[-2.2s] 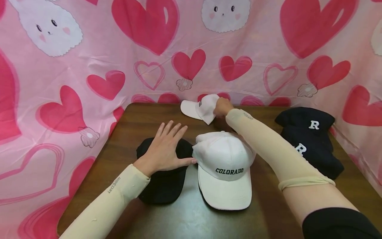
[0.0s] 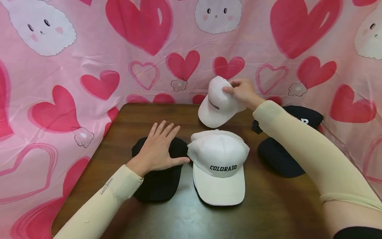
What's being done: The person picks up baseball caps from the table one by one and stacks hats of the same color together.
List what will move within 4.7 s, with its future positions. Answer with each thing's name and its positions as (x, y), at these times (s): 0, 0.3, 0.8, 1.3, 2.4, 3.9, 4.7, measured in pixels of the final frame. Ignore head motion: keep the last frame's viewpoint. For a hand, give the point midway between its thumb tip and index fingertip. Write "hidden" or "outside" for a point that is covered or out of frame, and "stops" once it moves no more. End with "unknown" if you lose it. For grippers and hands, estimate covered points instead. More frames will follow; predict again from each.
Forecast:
white COLORADO baseball cap: (220, 102) (226, 96) (229, 94) (227, 105) (224, 155) (215, 167) (216, 160)
right hand: (224, 86) (232, 76) (244, 70) (246, 78) (237, 131) (213, 160) (214, 154)

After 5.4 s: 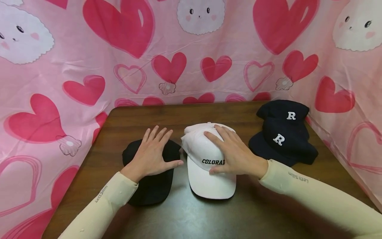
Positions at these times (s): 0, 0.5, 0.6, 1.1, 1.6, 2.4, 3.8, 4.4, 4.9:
navy baseball cap with white R: (282, 142) (282, 142) (282, 142) (282, 142) (282, 142) (280, 143) (282, 140) (279, 155) (271, 158)
right hand: (207, 153) (219, 142) (223, 140) (246, 129) (271, 121) (296, 125) (287, 118) (281, 133) (269, 136)

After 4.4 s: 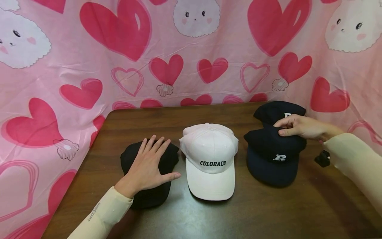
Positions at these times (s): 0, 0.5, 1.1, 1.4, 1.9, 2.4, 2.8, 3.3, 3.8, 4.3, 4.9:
navy baseball cap with white R: (275, 155) (268, 158) stops
right hand: (277, 134) (266, 136) (264, 138) (265, 136) (269, 125) (274, 117) (282, 106) (287, 98) (283, 101) unknown

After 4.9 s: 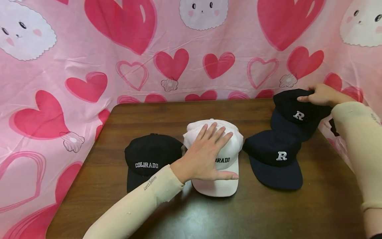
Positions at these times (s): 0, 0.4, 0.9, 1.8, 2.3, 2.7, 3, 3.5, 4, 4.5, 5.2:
navy baseball cap with white R: (297, 114) (302, 108) (309, 100) (293, 140) (290, 155) (282, 158) (279, 159) (277, 160) stops
left hand: (235, 155) (238, 152) (241, 151) (249, 154) (248, 154) (249, 155) (249, 158) (250, 159) (248, 159) (244, 157) (241, 156)
right hand: (306, 96) (312, 88) (324, 73) (301, 114) (295, 131) (286, 134) (279, 136) (274, 136) (279, 130) (283, 135) (271, 143)

